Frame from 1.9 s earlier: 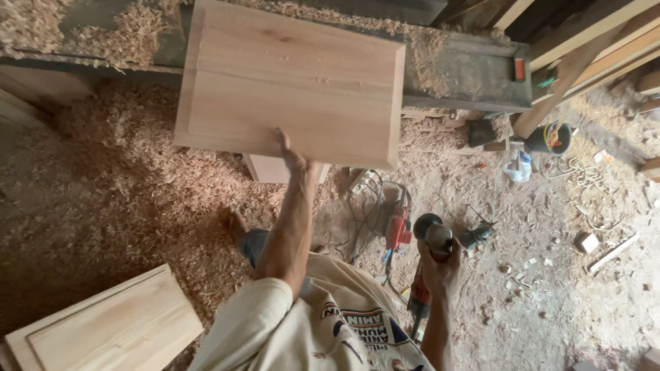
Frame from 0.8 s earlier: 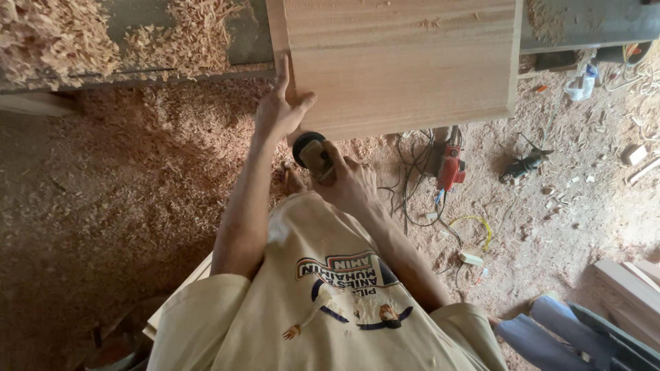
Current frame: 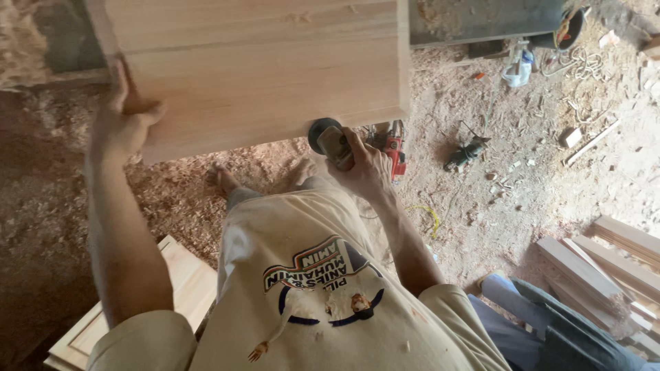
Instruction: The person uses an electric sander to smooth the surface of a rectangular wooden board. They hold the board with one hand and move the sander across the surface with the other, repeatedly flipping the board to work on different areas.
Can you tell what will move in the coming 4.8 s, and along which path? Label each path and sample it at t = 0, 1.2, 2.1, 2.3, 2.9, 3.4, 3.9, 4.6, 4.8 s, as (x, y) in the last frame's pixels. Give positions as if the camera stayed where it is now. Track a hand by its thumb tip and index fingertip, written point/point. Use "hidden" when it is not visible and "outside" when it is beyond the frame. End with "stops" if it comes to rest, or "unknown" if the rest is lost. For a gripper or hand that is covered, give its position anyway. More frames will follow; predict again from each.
rectangular wooden board with beveled edges: (258, 60) (252, 54) (243, 39) (252, 41) (255, 45) (244, 49) (249, 49) (243, 84) (255, 89)
electric disc sander with red body: (341, 155) (324, 159) (136, 163) (135, 173) (332, 170) (421, 155) (425, 176) (342, 192) (292, 204)
left hand: (160, 101)/(113, 55) (152, 105)/(101, 61) (145, 79)/(100, 28) (144, 79)/(122, 44) (162, 88)/(169, 90) (255, 172)/(257, 157) (292, 133)/(303, 137) (181, 146)/(153, 137) (213, 133)/(172, 102)
right hand: (331, 161)/(344, 126) (314, 165)/(322, 129) (128, 176)/(131, 131) (134, 188)/(128, 139) (316, 175)/(341, 142) (405, 154)/(431, 130) (409, 172)/(437, 154) (328, 200)/(346, 166) (285, 214)/(296, 177)

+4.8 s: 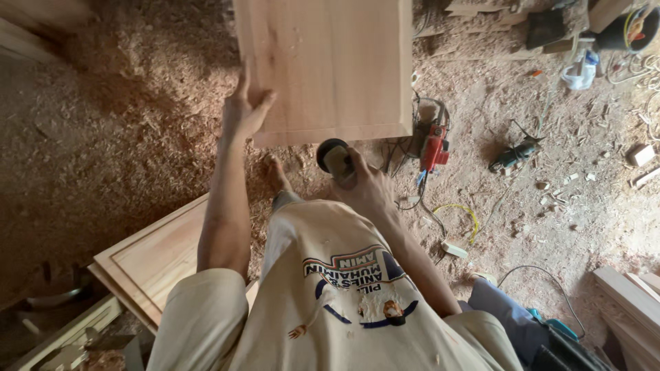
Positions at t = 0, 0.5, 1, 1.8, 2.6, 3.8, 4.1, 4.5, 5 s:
rectangular wooden board with beveled edges: (325, 49) (342, 59) (332, 68) (321, 65) (322, 66) (332, 71) (338, 75) (339, 72) (331, 68)
electric disc sander with red body: (343, 172) (287, 168) (368, 167) (385, 173) (399, 178) (402, 169) (380, 169) (334, 171) (284, 170)
left hand: (276, 91)/(243, 54) (284, 97)/(260, 63) (277, 97)/(253, 65) (274, 102)/(245, 70) (275, 100)/(244, 71) (281, 103)/(253, 74) (282, 103)/(255, 72) (283, 100)/(257, 67) (275, 95)/(247, 61)
right hand: (336, 182)/(351, 146) (281, 180)/(292, 140) (359, 170)/(374, 140) (380, 183)/(398, 149) (391, 185)/(409, 153) (392, 176)/(410, 143) (369, 175)/(384, 143) (326, 178)/(337, 142) (279, 177)/(285, 140)

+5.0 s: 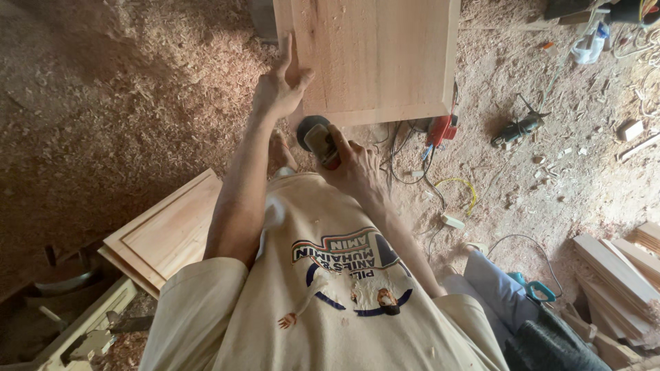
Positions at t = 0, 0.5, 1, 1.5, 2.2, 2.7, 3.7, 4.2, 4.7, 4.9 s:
rectangular wooden board with beveled edges: (369, 43) (370, 41) (375, 41) (376, 47) (371, 42) (398, 29) (455, 21) (459, 11) outside outside
electric disc sander with red body: (326, 153) (295, 160) (335, 148) (357, 149) (496, 157) (499, 162) (459, 144) (462, 137) (475, 120) (531, 72)
left hand: (311, 71)/(282, 32) (311, 66)/(283, 28) (315, 71)/(289, 33) (318, 69)/(294, 32) (315, 68)/(292, 29) (347, 106)/(358, 103) (372, 98)/(359, 105) (378, 95)/(364, 103) (380, 92)/(366, 98) (379, 99)/(365, 100)
right hand: (320, 159)/(329, 122) (298, 170)/(301, 132) (325, 154)/(336, 122) (353, 156)/(363, 121) (483, 157)/(511, 141) (488, 160)/(516, 143) (461, 159)/(449, 121) (461, 152)/(446, 114) (473, 131)/(466, 96) (516, 85)/(529, 51)

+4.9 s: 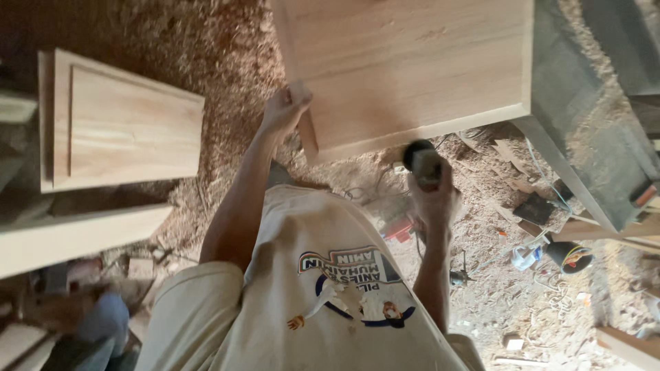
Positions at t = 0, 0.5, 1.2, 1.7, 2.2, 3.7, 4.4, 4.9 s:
rectangular wooden board with beveled edges: (407, 60) (387, 32) (387, 31) (408, 7) outside outside outside outside
electric disc sander with red body: (428, 175) (413, 231) (404, 252) (406, 259) (389, 249) (272, 17) (401, 161) (389, 152)
left hand: (310, 97)/(303, 94) (246, 13)/(234, 11) (311, 115)/(319, 133) (398, 130)/(403, 141) (339, 17)/(341, 16) outside outside outside
right hand: (414, 177)/(436, 159) (405, 216)/(435, 223) (404, 235)/(433, 259) (401, 244)/(428, 264) (388, 231)/(416, 250) (260, 20)/outside (390, 158)/(423, 151) (378, 155)/(407, 144)

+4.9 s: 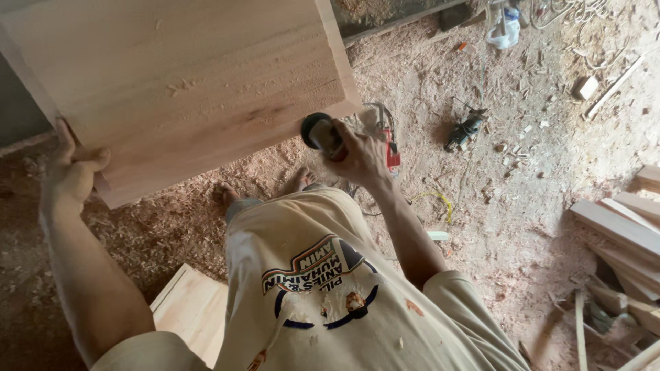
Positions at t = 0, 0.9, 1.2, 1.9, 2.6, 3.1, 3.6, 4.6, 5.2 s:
rectangular wooden board with beveled edges: (186, 82) (171, 73) (164, 66) (161, 53) (37, 70) outside outside (147, 30) (147, 38)
electric disc sander with red body: (331, 144) (199, 181) (146, 191) (154, 196) (337, 155) (360, 139) (367, 136) (409, 158) (333, 165)
left hand: (107, 151)/(62, 120) (120, 119)/(84, 90) (124, 112)/(85, 81) (101, 98)/(104, 93) outside outside outside (199, 99)/(219, 68) (166, 85)/(157, 62)
right hand: (329, 155)/(333, 124) (194, 189)/(191, 151) (149, 201)/(139, 161) (146, 204)/(157, 171) (318, 155)/(349, 130) (342, 135)/(373, 112) (352, 128)/(385, 111) (395, 152)/(426, 140) (314, 162)/(344, 133)

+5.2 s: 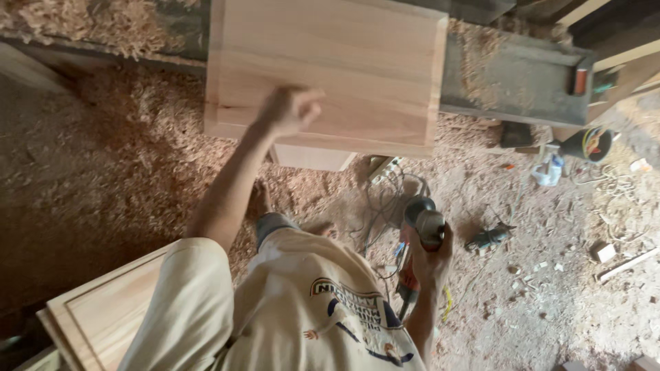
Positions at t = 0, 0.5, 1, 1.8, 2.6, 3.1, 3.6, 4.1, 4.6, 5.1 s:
rectangular wooden board with beveled edges: (325, 72) (324, 85) (323, 86) (312, 119) (301, 113) (311, 112) (337, 117) (348, 115) (358, 114) (371, 120)
electric disc sander with red body: (426, 239) (265, 187) (226, 176) (414, 216) (427, 218) (422, 216) (360, 209) (286, 197) (251, 187) (272, 211)
left hand: (315, 111)/(319, 92) (239, 103)/(210, 60) (238, 102)/(215, 63) (210, 110)/(188, 90) (213, 120)/(177, 94) (229, 111)/(197, 79) (242, 114)/(234, 95) (258, 107)/(243, 77) (276, 105)/(260, 73) (284, 106)/(263, 91)
right hand: (411, 229)/(446, 216) (255, 197)/(278, 165) (224, 187)/(233, 150) (406, 219)/(426, 194) (418, 221)/(441, 199) (417, 219)/(433, 199) (350, 214)/(368, 184) (281, 203)/(293, 171) (243, 192)/(259, 160) (268, 214)/(278, 192)

